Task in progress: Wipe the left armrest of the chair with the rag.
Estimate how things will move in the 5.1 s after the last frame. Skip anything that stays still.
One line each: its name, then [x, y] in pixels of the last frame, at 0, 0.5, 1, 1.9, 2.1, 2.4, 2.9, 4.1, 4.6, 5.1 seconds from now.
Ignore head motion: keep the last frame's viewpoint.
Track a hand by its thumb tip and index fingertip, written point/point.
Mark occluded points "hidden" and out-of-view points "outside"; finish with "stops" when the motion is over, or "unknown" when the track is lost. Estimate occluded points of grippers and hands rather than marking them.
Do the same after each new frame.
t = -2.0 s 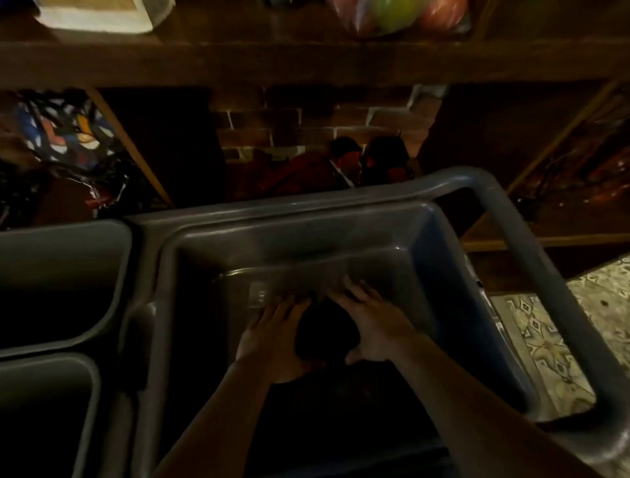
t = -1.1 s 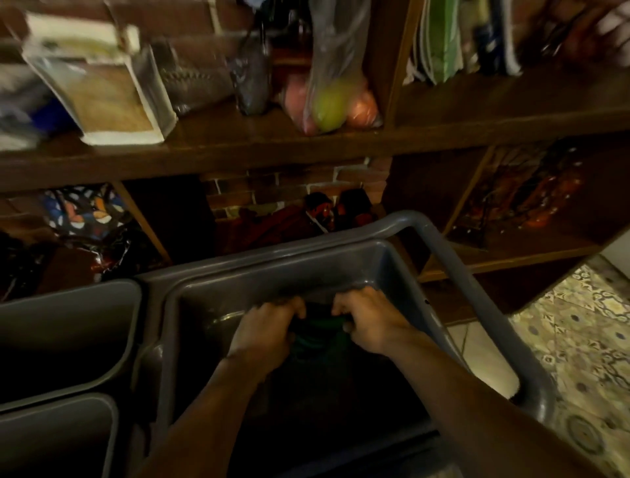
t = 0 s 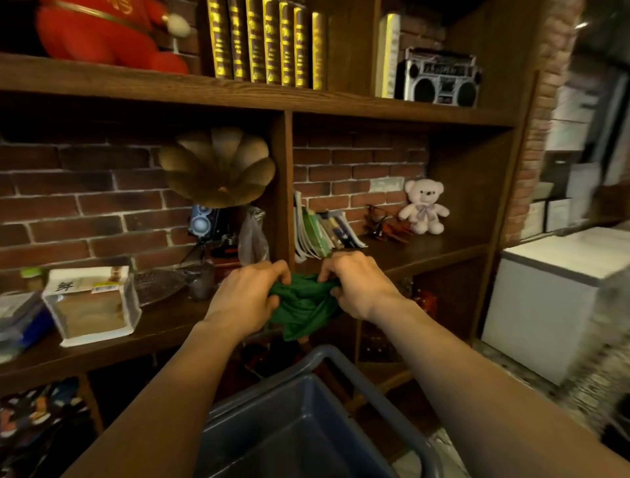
green rag: [303, 305] [496, 358] outside outside outside outside outside outside outside outside
left hand: [277, 298]/[286, 281] [463, 338]/[479, 326] outside outside outside outside outside outside outside outside
right hand: [337, 290]/[323, 280] [549, 356]/[521, 333] outside outside outside outside outside outside outside outside

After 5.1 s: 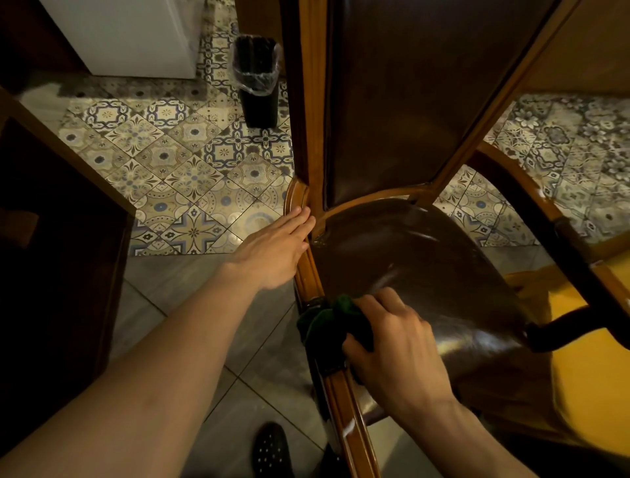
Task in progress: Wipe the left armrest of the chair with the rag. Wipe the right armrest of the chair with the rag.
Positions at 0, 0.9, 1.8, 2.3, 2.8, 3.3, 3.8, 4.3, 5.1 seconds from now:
green rag: [332, 329] [343, 399] outside outside outside outside outside outside outside
left hand: [305, 240]/[311, 209] [344, 317]/[343, 277] [353, 334]/[345, 289] [468, 340]/[453, 279] outside unknown
right hand: [343, 333]/[346, 304] [359, 447]/[342, 386] outside outside/[572, 472] outside unknown

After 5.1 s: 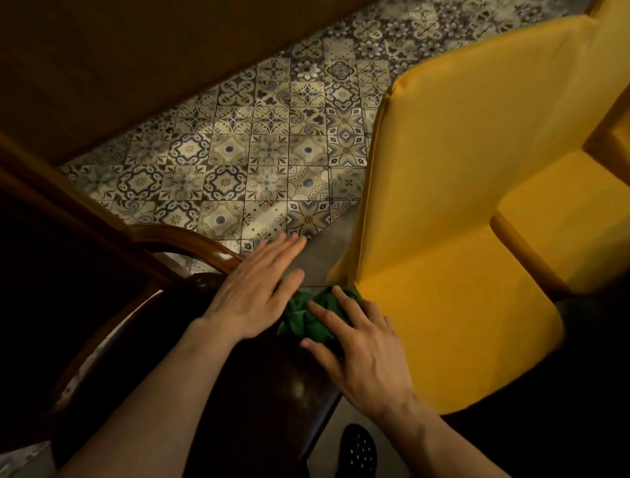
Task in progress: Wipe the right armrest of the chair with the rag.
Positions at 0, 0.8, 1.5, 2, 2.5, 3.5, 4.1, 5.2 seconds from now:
green rag: [317, 314] [342, 335] [426, 330] [316, 243] [364, 340] [350, 303] [227, 254] [218, 245]
left hand: [300, 269]/[304, 235] [308, 286]/[308, 262] [309, 285]/[307, 262] [316, 293]/[313, 276] [316, 292]/[318, 271] [331, 314]/[340, 268] [208, 260]/[215, 235] [190, 275]/[180, 200]
right hand: [304, 339]/[311, 301] [355, 374]/[351, 326] [429, 361]/[438, 323] [319, 267]/[322, 234] [374, 393]/[365, 349] [358, 340]/[356, 289] [236, 283]/[221, 231] [218, 263]/[209, 249]

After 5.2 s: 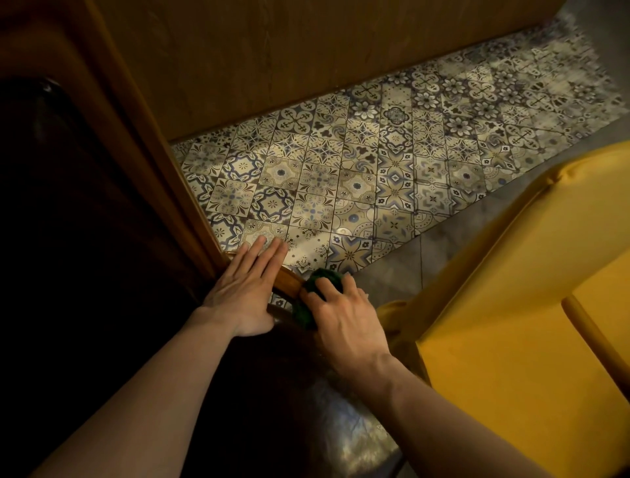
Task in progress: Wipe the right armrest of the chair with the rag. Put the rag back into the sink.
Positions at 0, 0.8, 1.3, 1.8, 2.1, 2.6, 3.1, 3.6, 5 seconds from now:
green rag: [318, 294] [373, 331] [412, 320] [409, 338] [509, 334] hidden hidden hidden hidden
left hand: [272, 315]/[282, 238] [279, 313]/[286, 238] [391, 365]/[412, 254] [334, 329]/[380, 299] [348, 290]/[451, 257] unknown
right hand: [317, 314]/[307, 295] [380, 340]/[374, 313] [409, 310]/[426, 278] [430, 380]/[439, 313] outside unknown

